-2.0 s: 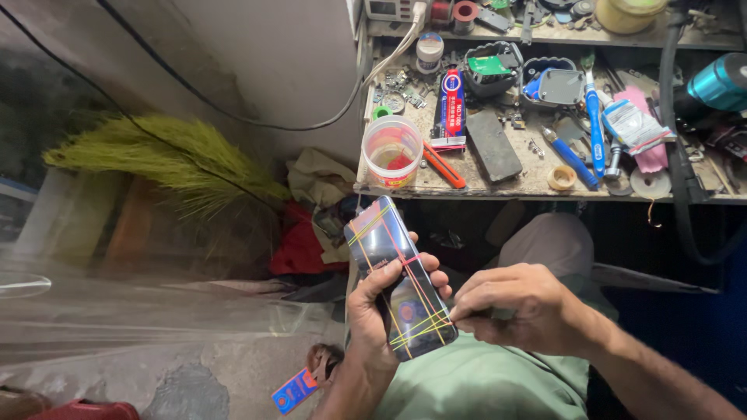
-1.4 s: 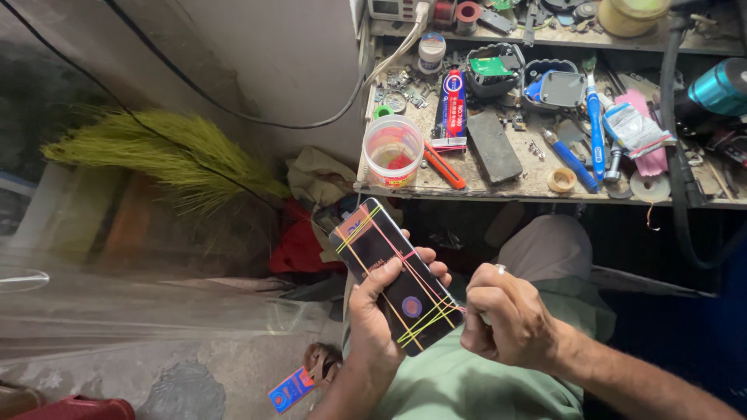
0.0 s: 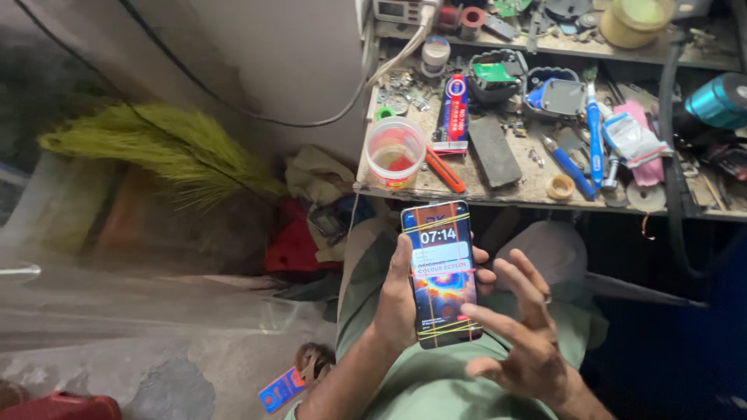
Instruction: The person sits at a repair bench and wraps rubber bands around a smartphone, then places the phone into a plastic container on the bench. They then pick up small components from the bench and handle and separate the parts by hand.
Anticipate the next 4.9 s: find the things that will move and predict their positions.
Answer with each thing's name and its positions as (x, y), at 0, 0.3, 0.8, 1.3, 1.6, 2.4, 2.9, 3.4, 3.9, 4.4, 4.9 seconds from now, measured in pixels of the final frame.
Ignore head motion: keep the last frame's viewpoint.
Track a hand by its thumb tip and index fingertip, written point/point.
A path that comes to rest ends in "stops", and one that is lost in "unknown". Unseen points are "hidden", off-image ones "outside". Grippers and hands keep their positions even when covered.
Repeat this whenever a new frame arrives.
smartphone wrapped in rubber bands: (441, 273) (454, 280) (463, 274) (471, 270) (472, 269) (473, 271) (516, 279) (519, 283) (519, 285) (515, 283) (512, 287)
left hand: (395, 235)/(468, 243) (411, 238)/(483, 252) (418, 231)/(492, 241) (426, 224)/(504, 238) (426, 223)/(505, 233) (440, 234)/(500, 235) (485, 256)/(481, 213) (467, 235)/(482, 226) (457, 228)/(477, 232) (447, 218)/(471, 235) (455, 223)/(473, 230)
right hand: (469, 367)/(471, 306) (524, 307)/(523, 243) (524, 356)/(513, 300) (546, 353)/(529, 302) (545, 348)/(531, 300) (525, 318)/(521, 282) (549, 334)/(479, 290) (593, 310)/(486, 294) (591, 306)/(480, 292) (585, 303)/(481, 292) (581, 308)/(480, 301)

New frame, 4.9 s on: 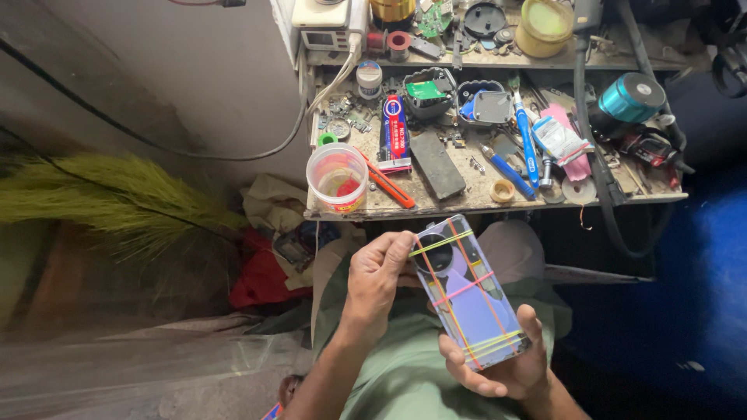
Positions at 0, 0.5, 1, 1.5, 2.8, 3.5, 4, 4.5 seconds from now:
smartphone wrapped in rubber bands: (468, 293) (448, 297) (412, 307) (443, 292) (471, 279) (466, 287) (465, 287) (450, 306)
left hand: (407, 238)/(426, 242) (393, 247)/(406, 243) (354, 267)/(366, 260) (379, 255)/(392, 249) (485, 316)/(493, 300) (485, 319)/(480, 317) (477, 317)/(480, 308) (446, 326)/(423, 242)
right hand: (533, 304)/(441, 311) (534, 302)/(460, 293) (533, 309)/(525, 303) (532, 306)/(518, 310) (492, 307)/(495, 287) (486, 313)/(493, 294) (486, 309)/(491, 296) (495, 307)/(456, 297)

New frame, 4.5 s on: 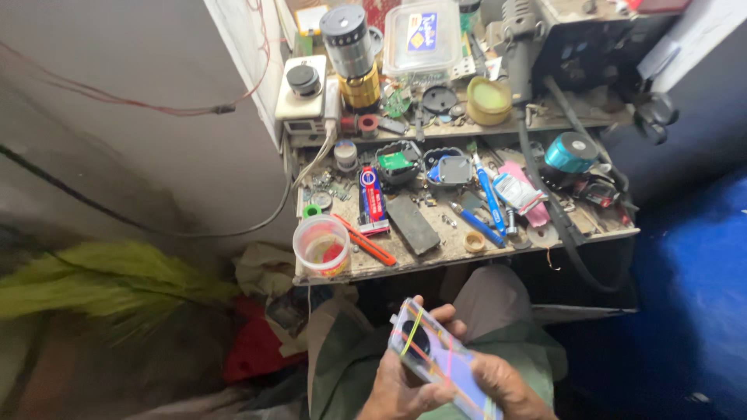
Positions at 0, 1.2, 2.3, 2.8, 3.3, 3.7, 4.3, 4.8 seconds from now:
smartphone wrapped in rubber bands: (446, 362) (514, 274) (427, 31) (419, 29) (421, 40) stops
left hand: (441, 383)/(411, 300) (400, 386)/(405, 385) unknown
right hand: (489, 358)/(452, 351) (564, 326)/(521, 312) outside (388, 40)/outside (461, 120)/(449, 127) (442, 335)/(439, 325) (449, 345)/(416, 329) (441, 350)/(418, 337)

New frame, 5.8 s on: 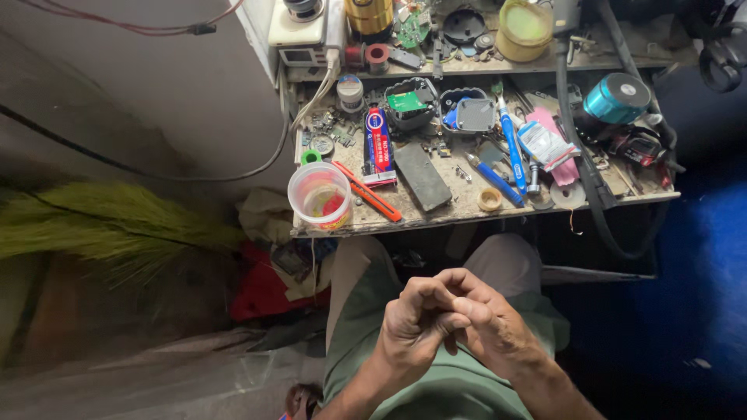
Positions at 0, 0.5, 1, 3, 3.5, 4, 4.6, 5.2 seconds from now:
clear plastic tub with red and yellow label: (321, 196) (321, 196) (321, 196) outside outside stops
left hand: (462, 318)/(448, 303) (454, 334)/(466, 329) (454, 324)/(459, 325) unknown
right hand: (473, 304)/(436, 286) (478, 317)/(427, 296) (466, 314)/(426, 296) outside outside (449, 177)/(438, 178) (411, 286)/(406, 267) (455, 271)/(451, 242)

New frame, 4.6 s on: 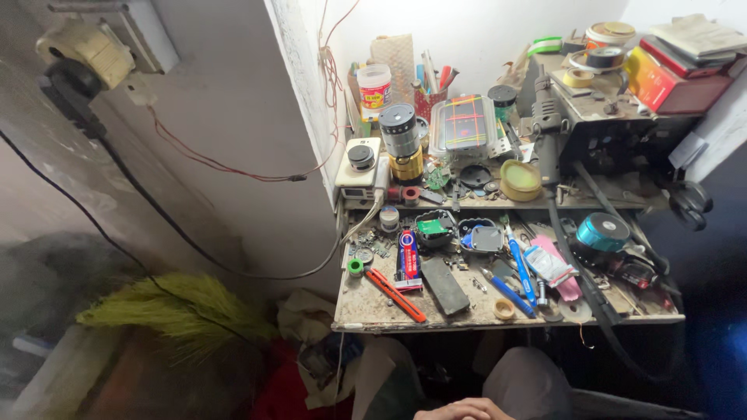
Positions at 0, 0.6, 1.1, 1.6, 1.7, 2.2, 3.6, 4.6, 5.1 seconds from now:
left hand: outside (495, 417)/(487, 416) (504, 419)/(496, 417) (489, 419)/(484, 414) (489, 419)/(482, 415) (487, 419)/(482, 414) (483, 413)/(478, 411) (488, 417)/(481, 409) outside/(485, 408)
right hand: (439, 402)/(434, 381) (482, 387)/(477, 356) (479, 377)/(477, 346) (475, 382)/(477, 345) (476, 391)/(473, 351) (472, 394)/(470, 352) (466, 392)/(466, 348) (477, 389)/(471, 355) (493, 396)/(477, 363)

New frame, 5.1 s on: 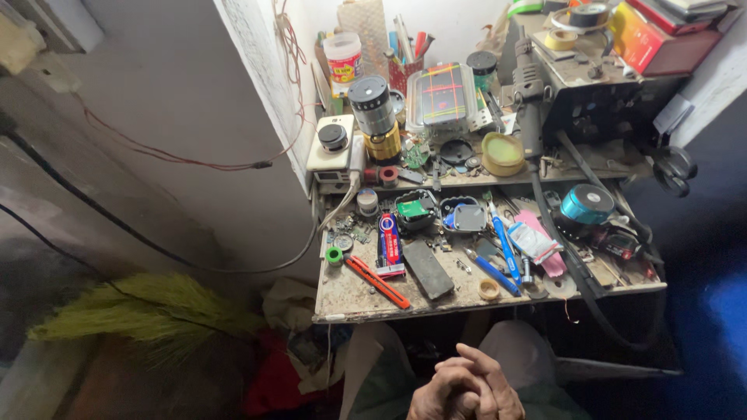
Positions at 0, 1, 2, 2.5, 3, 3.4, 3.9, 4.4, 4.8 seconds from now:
small white and blue plastic packet: (533, 241) (533, 241) (533, 241) (533, 241) (533, 241) (533, 241) (532, 232) (514, 226) (503, 225)
left hand: (474, 400)/(473, 387) (477, 404)/(472, 392) (475, 406)/(474, 397) (467, 408)/(467, 396) (403, 388)/(392, 387) (342, 375)/(356, 375) (341, 353)/(328, 335) (357, 323)/(356, 317) (349, 307)/(346, 294)
right hand: (481, 375)/(464, 344) (482, 383)/(465, 350) (484, 390)/(465, 355) (478, 394)/(465, 357) (553, 366)/(542, 366) (565, 289)/(570, 284) (527, 249)/(547, 222) (500, 239)/(517, 233) (434, 293)/(444, 265)

